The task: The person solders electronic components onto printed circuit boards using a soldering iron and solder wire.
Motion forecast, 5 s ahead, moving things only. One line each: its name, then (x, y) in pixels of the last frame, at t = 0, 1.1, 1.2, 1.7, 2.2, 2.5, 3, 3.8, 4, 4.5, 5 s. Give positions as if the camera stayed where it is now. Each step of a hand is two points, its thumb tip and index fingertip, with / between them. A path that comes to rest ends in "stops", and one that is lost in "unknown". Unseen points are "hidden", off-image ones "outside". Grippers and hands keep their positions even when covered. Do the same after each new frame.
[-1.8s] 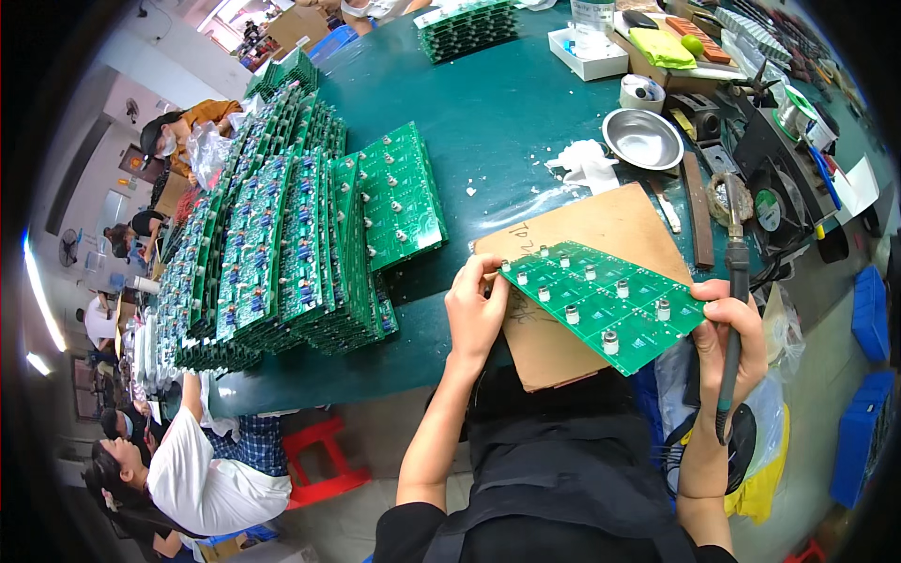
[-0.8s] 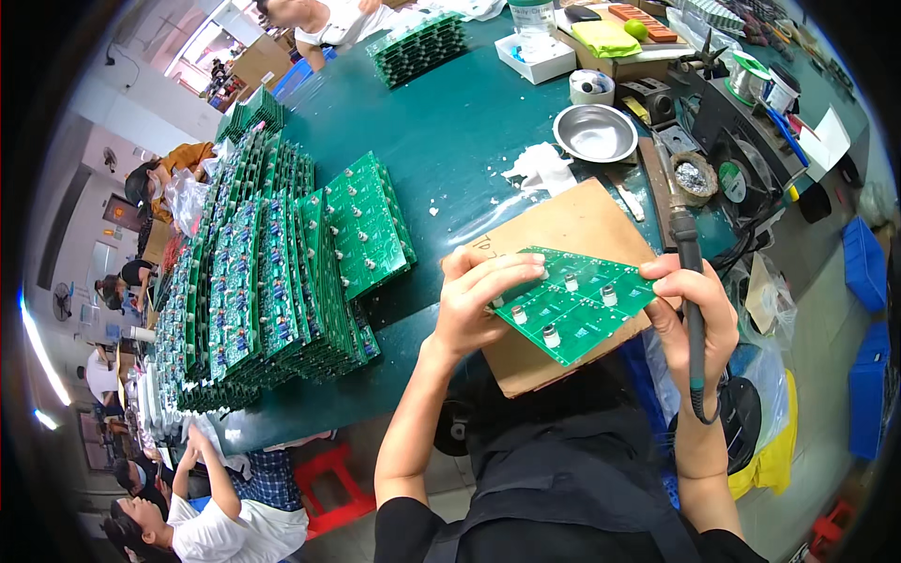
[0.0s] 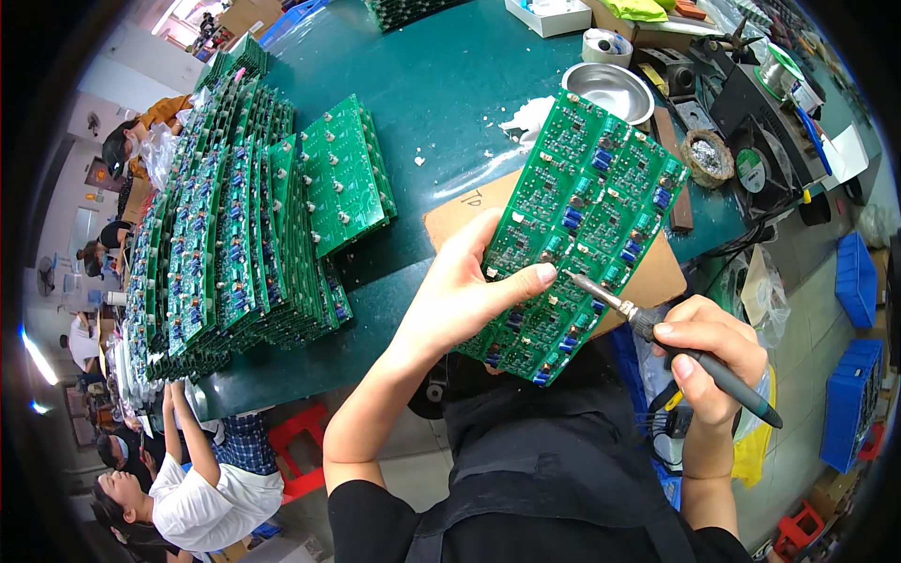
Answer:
green circuit board panel: (574, 236) (521, 222) (498, 197) (434, 261) (438, 258) (438, 230) (421, 165) (336, 158) (337, 157) (342, 164) (318, 142)
soldering iron: (669, 342) (746, 225) (732, 225) (743, 193) hidden hidden hidden hidden hidden hidden hidden
left hand: (561, 272)/(541, 213) (525, 249)/(507, 197) (504, 224)/(491, 184) (421, 263)/(460, 241) (487, 255)/(499, 266) (464, 233)/(500, 220) (466, 170)/(492, 152) (317, 262)/(441, 309) (254, 110)/(399, 171) unknown
right hand: (676, 364)/(664, 324) (734, 189)/(728, 172) (716, 211)/(699, 195) (763, 214)/(750, 202) (699, 212)/(681, 201) (506, 294)/(503, 276) (468, 185)/(457, 156) (366, 162)/(375, 150) (360, 157)/(366, 141) (365, 157)/(378, 133) (428, 53)/(428, 62)

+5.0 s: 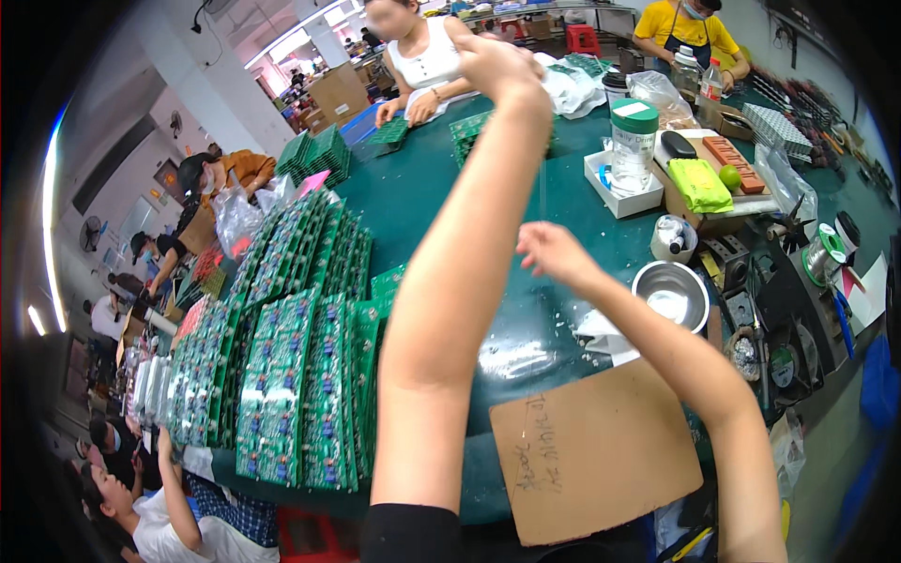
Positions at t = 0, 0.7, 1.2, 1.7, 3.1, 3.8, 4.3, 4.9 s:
thin solder wire: hidden hidden (488, 215) (492, 221) hidden (509, 403) (494, 437) (471, 485)
short stack of green circuit boards: (469, 137) (469, 137) (505, 144) (504, 148) (552, 237) stops
left hand: (456, 34)/(500, 32) (439, 170)/(448, 182) (443, 153)/(455, 169) (437, 157)/(462, 180) (481, 250)/(483, 268) (543, 308)/(526, 303) (545, 352)/(543, 343) outside
right hand: (515, 234)/(511, 238) (566, 119)/(569, 138) unknown

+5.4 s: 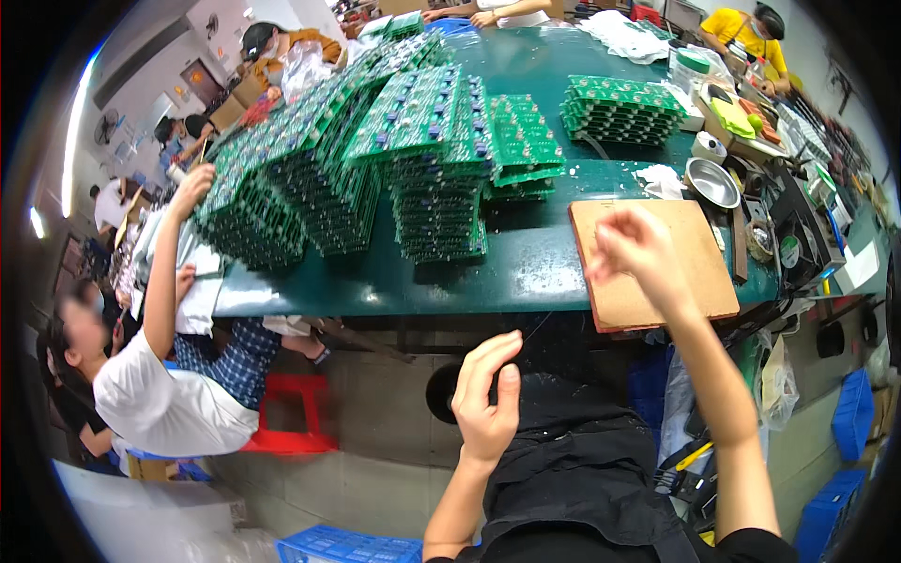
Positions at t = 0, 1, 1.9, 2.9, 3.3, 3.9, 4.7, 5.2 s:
thin solder wire: (538, 328) hidden hidden (487, 239) (488, 214) (525, 273) hidden hidden
green circuit board panel: (622, 93) (622, 93) (630, 91) (606, 236) (615, 204) (635, 218) (664, 239) (647, 271)
cardboard pad with pink foam backing: (653, 265) (653, 265) (653, 265) (652, 288) (683, 324) (646, 280) (668, 309) (635, 277)
left hand: (509, 364)/(514, 343) (588, 168)/(601, 182) (572, 173)/(592, 186) (528, 239)/(536, 238) (537, 218)/(544, 212) (573, 282)/(578, 269) (574, 253)/(582, 225) (553, 267)/(586, 257)
right hand: (603, 235)/(600, 233) (691, 109)/(689, 114) (678, 101)/(679, 100) (722, 328)/(720, 277) (762, 309)/(767, 292) (738, 240)/(724, 240) (741, 251)/(731, 223) (712, 279)/(699, 264)

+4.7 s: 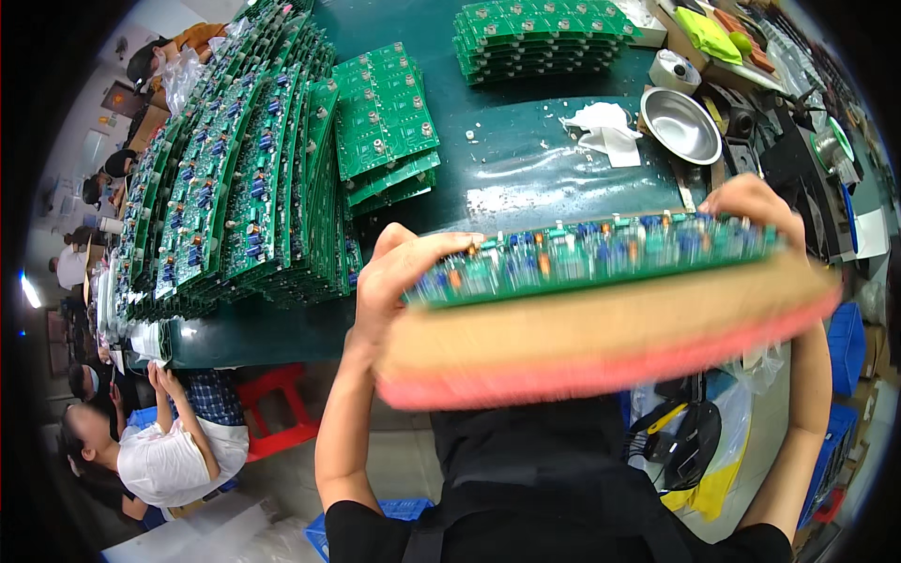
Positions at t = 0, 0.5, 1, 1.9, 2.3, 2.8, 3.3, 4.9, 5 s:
soldering iron: hidden hidden hidden (604, 245) (554, 305) (539, 308) (549, 299) (642, 298) (641, 299)
thin solder wire: hidden hidden (457, 310) (461, 281) (463, 267) (469, 261) (479, 258) (544, 242) (546, 240)
green circuit board panel: (591, 259) (575, 280) (584, 294) stops
cardboard pad with pink foam backing: (605, 331) (568, 268) stops
left hand: (460, 286)/(465, 247) (450, 284)/(490, 268) (432, 299)/(437, 286) (474, 303)/(471, 295) (473, 267)/(462, 257) (477, 258)/(468, 249) (480, 257)/(473, 250) (515, 247)/(517, 235) (517, 246)/(520, 233)
right hand: (720, 251)/(708, 206) (677, 269)/(659, 250) (777, 260)/(766, 232) (574, 324)/(581, 284) (565, 340)/(566, 303) (548, 339)/(547, 303) (567, 327)/(563, 294) (659, 327)/(660, 301) (661, 328)/(661, 303)

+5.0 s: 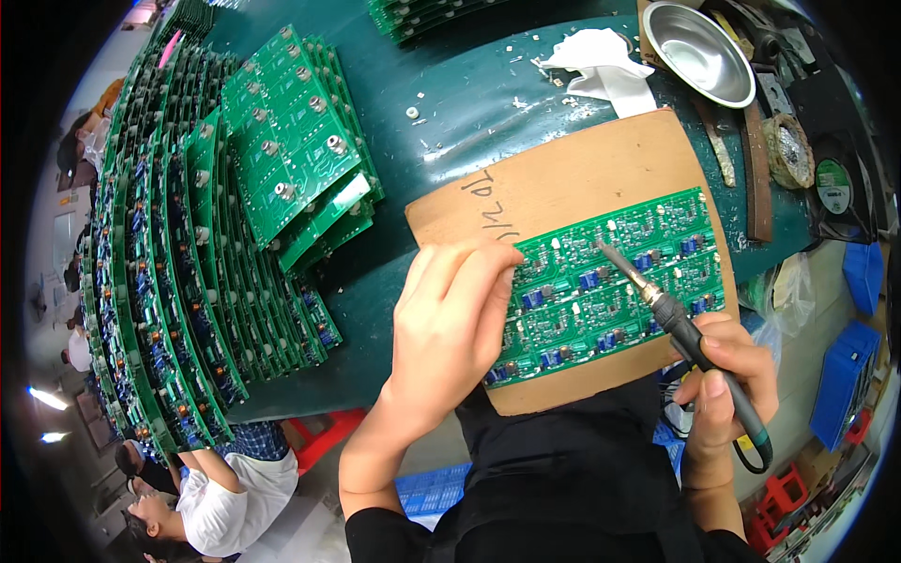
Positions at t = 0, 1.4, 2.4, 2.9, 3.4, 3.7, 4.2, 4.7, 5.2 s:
soldering iron: (681, 331) (723, 310) (748, 283) (748, 278) (759, 276) (754, 273) (813, 279) (648, 346) (605, 419)
thin solder wire: (546, 256) (620, 231) (641, 211) (669, 204) (673, 206) hidden hidden hidden hidden
left hand: (509, 268)/(509, 256) (589, 246)/(591, 233) (605, 231)/(613, 216) (652, 211)/(656, 197) (657, 211)/(659, 198) (659, 207)/(660, 197) (622, 227)/(634, 211) (498, 337)/(487, 328) (480, 348)/(480, 338)
right hand: (704, 372)/(707, 337) (745, 348)/(745, 312) (777, 328)/(766, 292) (775, 314)/(764, 278) (783, 309)/(770, 277) (782, 302)/(768, 274) (807, 274)/(817, 226) (671, 372)/(670, 331) (622, 462)/(631, 436)

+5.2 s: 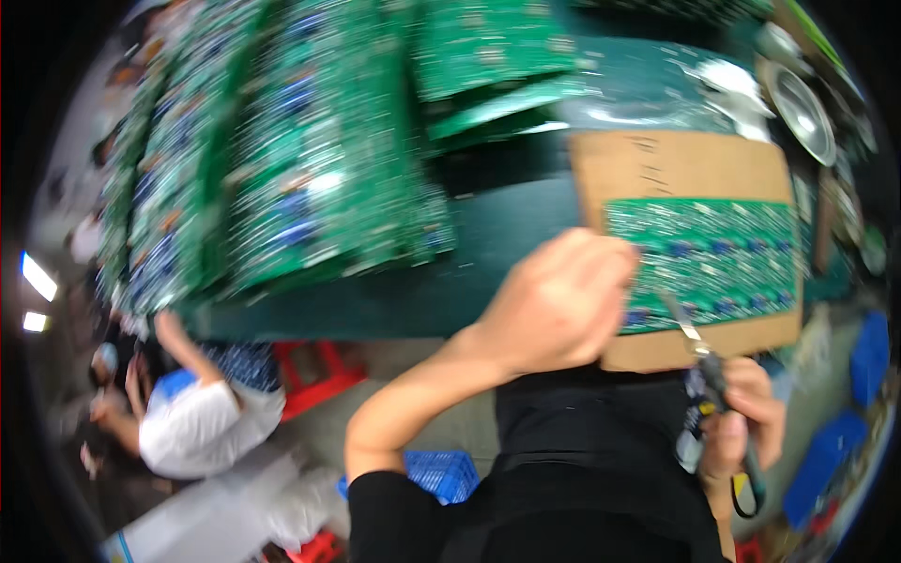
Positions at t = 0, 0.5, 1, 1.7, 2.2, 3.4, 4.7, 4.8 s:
soldering iron: (714, 380) (692, 365) (698, 364) (731, 356) (734, 354) (772, 346) (796, 337) (794, 339)
left hand: (609, 293)/(621, 277) (609, 283)/(619, 279) (610, 282)/(624, 277) (651, 274)/(666, 267) (657, 273)/(673, 269) (698, 270)/(714, 267) (728, 265)/(746, 262) (729, 262)/(747, 260)
right hand: (723, 424)/(735, 397) (696, 391)/(707, 366) (705, 388)/(711, 363) (736, 381)/(743, 356) (740, 380)/(743, 356) (782, 369)/(778, 350) (805, 363)/(802, 343) (803, 365)/(800, 345)

